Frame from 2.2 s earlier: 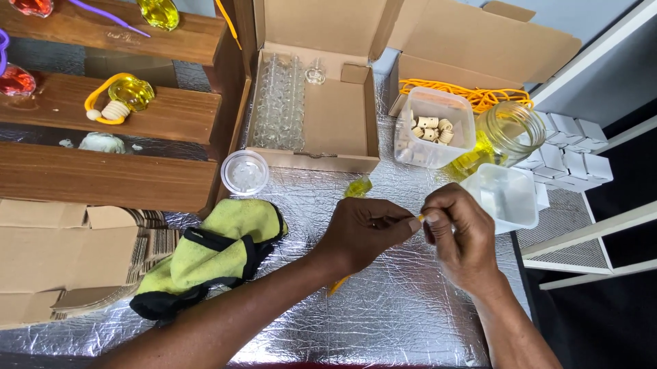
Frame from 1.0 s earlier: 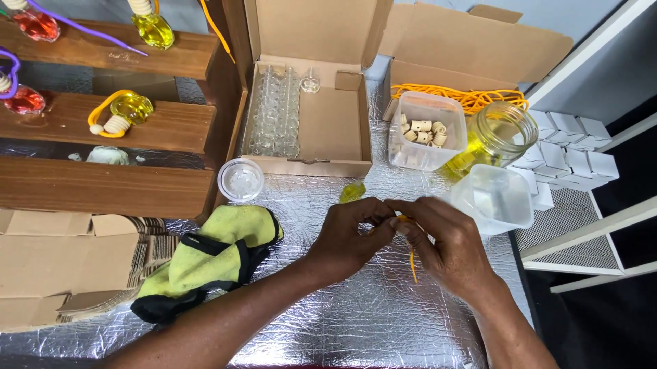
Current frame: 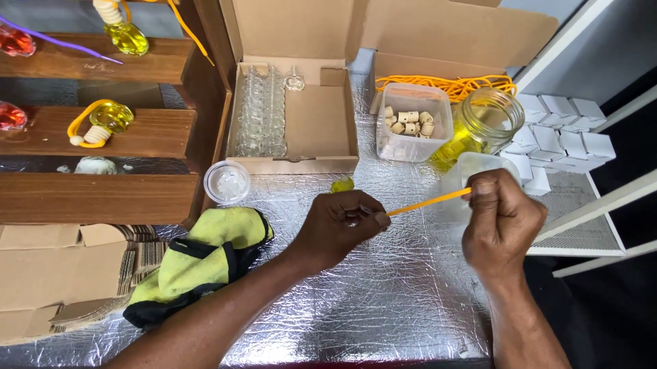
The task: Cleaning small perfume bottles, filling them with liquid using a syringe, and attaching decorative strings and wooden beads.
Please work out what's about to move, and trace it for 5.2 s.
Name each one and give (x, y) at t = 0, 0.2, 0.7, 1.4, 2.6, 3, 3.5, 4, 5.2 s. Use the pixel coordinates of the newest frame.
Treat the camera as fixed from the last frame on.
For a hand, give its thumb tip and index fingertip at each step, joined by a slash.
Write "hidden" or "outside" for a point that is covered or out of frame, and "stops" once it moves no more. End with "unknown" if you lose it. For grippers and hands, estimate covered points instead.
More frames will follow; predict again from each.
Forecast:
small glass bottle of yellow perfume: (342, 187) (342, 187) (342, 187) (342, 187) (342, 187) (342, 187) (342, 187) (342, 187) (366, 217)
orange cord: (429, 202) (425, 199) (390, 214) (396, 217) (413, 230) (408, 221) (392, 215) (421, 201) (393, 239)
ribbed wooden bottle cap: hidden hidden (379, 213) (385, 224) hidden hidden hidden (395, 200) (377, 209)
left hand: (388, 219)/(389, 220) (385, 216)/(386, 220) (388, 218)/(387, 198) (381, 232)/(399, 207) (387, 219)/(391, 207) (395, 227)/(397, 220) (383, 218)/(372, 175) (357, 183)/(339, 172) (371, 224)/(377, 210)
right hand: (487, 176)/(468, 199) (480, 173)/(465, 187) (395, 207)/(386, 207) (403, 198)/(401, 210) (392, 204)/(383, 204) (421, 194)/(408, 182) (375, 231)/(366, 210) (396, 207)/(393, 189) (376, 210)/(369, 201)

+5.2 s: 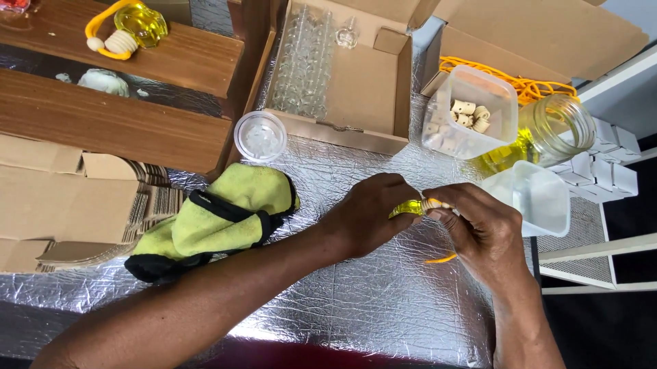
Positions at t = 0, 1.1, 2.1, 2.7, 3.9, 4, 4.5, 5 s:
small glass bottle of yellow perfume: (408, 208) (422, 207) (419, 191) (413, 197) (412, 203) (413, 205) stops
orange cord: (443, 241) (452, 261) (452, 268) (459, 247) (459, 259) (460, 261) (445, 253) (422, 235)
ribbed wooden bottle cap: (432, 205) (448, 213) hidden (459, 193) (432, 203) stops
left hand: (412, 217)/(420, 203) (428, 213)/(431, 196) (418, 194)/(422, 180) (418, 206)/(420, 194) (418, 214)/(420, 201) (418, 216)/(415, 206) (416, 217)/(414, 207) (415, 218)/(419, 207)
right hand: (430, 205)/(424, 194) (464, 187)/(431, 192) (420, 221)/(415, 206) (449, 196)/(451, 187) (431, 210)/(428, 193) (431, 211)/(430, 198) (437, 202)/(425, 190) (435, 210)/(446, 219)

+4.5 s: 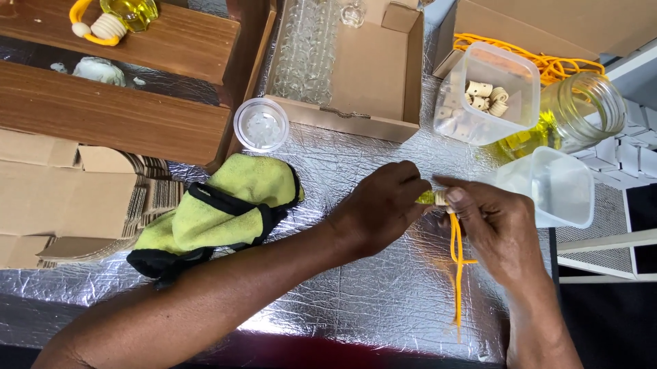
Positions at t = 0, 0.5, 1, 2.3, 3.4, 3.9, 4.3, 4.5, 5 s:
small glass bottle of yellow perfume: (426, 198) (426, 198) (424, 191) (430, 198) (433, 187) (436, 197) (437, 212) (437, 206) (427, 187)
orange cord: (457, 246) (433, 227) (419, 204) (427, 198) (431, 182) (429, 177) (449, 198) (448, 193) (445, 194)
ribbed wooden bottle cap: (442, 199) (444, 198) (445, 192) (452, 199) (453, 186) (446, 179) (461, 195) (459, 190) (446, 187)
left hand: (427, 207)/(424, 197) (425, 209)/(430, 197) (432, 204)/(424, 198) (431, 205)/(441, 198) (436, 196)/(446, 151) (434, 194)/(446, 171) (440, 213)/(450, 168) (442, 207)/(449, 161) (435, 197)/(441, 148)
right hand: (449, 192)/(437, 179) (447, 200)/(459, 209) (446, 206)/(443, 181) (455, 205)/(449, 186) (448, 197)/(453, 179) (452, 193)/(459, 190) (499, 182)/(498, 184) (511, 183)/(495, 161) (461, 191)/(454, 190)

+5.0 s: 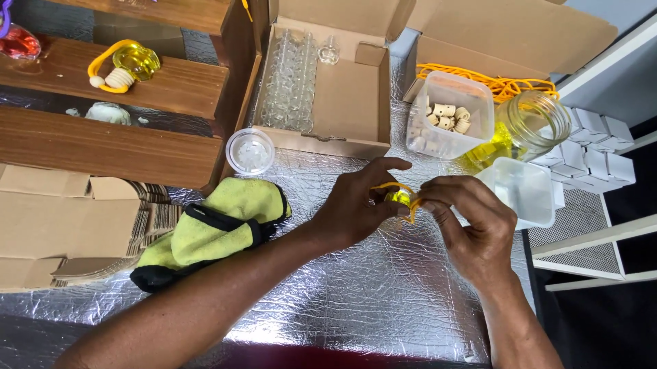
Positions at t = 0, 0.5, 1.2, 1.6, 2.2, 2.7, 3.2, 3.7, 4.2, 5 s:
small glass bottle of yellow perfume: (398, 198) (395, 189) (393, 197) (386, 195) (392, 205) (382, 186) (383, 191) stops
orange cord: (413, 202) (448, 198) (454, 202) (414, 191) (414, 202) (425, 183) (428, 193) (421, 189) stops
ribbed wooden bottle cap: (414, 196) (410, 178) (412, 193) (403, 191) (408, 199) (389, 173) (394, 183) stops
flat cardboard box blank: (60, 225) (60, 225) (60, 225) (60, 225) (60, 225) (60, 225) (60, 225) (60, 225) (1, 223) outside
left hand: (406, 206)/(407, 163) (400, 187)/(403, 159) (397, 201)/(409, 187) (390, 201)/(400, 186) (389, 207)/(400, 195) (386, 192)/(383, 171) (306, 181)/(313, 184) (143, 252)/(104, 228) (135, 243)/(106, 211) (107, 235)/(113, 227)
right hand: (424, 198)/(417, 197) (433, 191)/(450, 193) (439, 185)/(434, 194) (425, 187)/(426, 197) (401, 201)/(408, 202) (439, 191)/(437, 160) (447, 199)/(457, 168) (435, 200)/(433, 178) (434, 197)/(428, 179) (428, 203)/(425, 179)

